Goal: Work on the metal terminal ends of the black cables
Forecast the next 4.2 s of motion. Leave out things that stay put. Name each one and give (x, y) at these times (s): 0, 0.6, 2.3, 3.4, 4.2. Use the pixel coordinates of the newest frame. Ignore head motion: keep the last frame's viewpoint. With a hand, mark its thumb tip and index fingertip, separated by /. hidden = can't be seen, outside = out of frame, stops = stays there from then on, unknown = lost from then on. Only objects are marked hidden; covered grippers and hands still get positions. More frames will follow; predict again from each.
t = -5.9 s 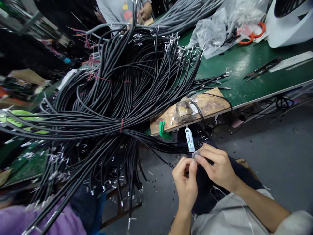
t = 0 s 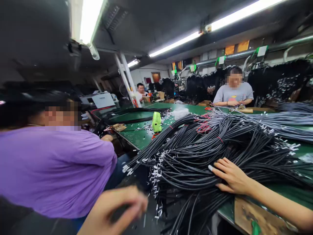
black cable bundle with red tie: (221, 141) (221, 181) stops
black cable bundle with red tie: (161, 139) (171, 129) hidden (213, 165) (228, 179)
right hand: (217, 183)/(210, 170) (221, 168)/(213, 168) (225, 213)/(219, 176) outside unknown

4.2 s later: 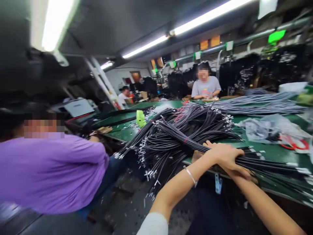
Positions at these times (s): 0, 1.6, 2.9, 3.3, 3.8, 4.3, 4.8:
black cable bundle with red tie: (186, 140) (184, 152) (193, 135) (194, 139) stops
left hand: (245, 176)/(240, 158) (195, 201)/(197, 206) outside (211, 224)/(215, 218) (205, 206)/(204, 205) (208, 210)/(206, 211) (211, 205)/(211, 203)

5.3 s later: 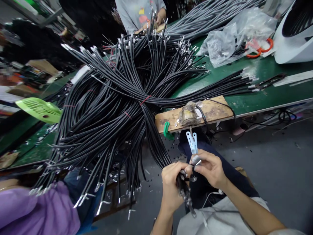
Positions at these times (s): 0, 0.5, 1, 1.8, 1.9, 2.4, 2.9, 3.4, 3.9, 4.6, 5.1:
left hand: (189, 168)/(190, 177) (195, 171)/(198, 169) (192, 170)/(194, 173) (193, 162)/(194, 164) (194, 160)/(195, 162) (193, 165)/(195, 166) (195, 176)/(196, 174) (192, 168)/(193, 166) (195, 168)/(197, 166) (189, 166)/(191, 170) (191, 165)/(193, 169)
right hand: (194, 170)/(192, 164) (196, 162)/(197, 162) (200, 169)/(196, 160) (192, 131)/(188, 143) (193, 131)/(188, 142) (207, 136)/(199, 144) (201, 172)/(191, 175) (197, 158)/(193, 162) (196, 156)/(201, 166) (190, 160)/(193, 162) (203, 161)/(199, 160)

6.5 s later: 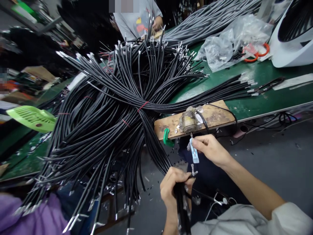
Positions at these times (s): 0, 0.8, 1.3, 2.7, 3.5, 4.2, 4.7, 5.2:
left hand: (191, 175)/(190, 182) (194, 175)/(196, 177) (197, 176)/(197, 175) (191, 173)/(194, 181) (194, 175)/(192, 177) (194, 172)/(196, 174) (201, 178)/(202, 181) (193, 174)/(195, 174)
right hand: (190, 142)/(194, 154) (212, 149)/(207, 152) (201, 168)/(202, 176) (196, 167)/(198, 169) (193, 141)/(192, 152) (211, 142)/(202, 148) (200, 172)/(209, 175) (195, 140)/(186, 150)

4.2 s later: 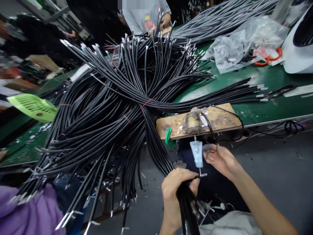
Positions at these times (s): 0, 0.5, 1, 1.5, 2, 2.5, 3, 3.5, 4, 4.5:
left hand: (196, 176)/(198, 178) (202, 183)/(203, 186) (195, 178)/(197, 179) (195, 177)/(198, 178) (202, 193)/(201, 194) (204, 193)/(206, 191) (202, 185)/(202, 190) (200, 177)/(199, 178) (197, 180)/(197, 190) (196, 177)/(200, 178)
right hand: (215, 146)/(205, 151) (201, 176)/(211, 180) (200, 143)/(188, 153) (212, 139)/(201, 151) (208, 194)/(208, 188) (208, 209)/(208, 204) (197, 171)/(209, 185) (200, 168)/(203, 173) (203, 182)/(197, 174) (203, 177)/(204, 178)

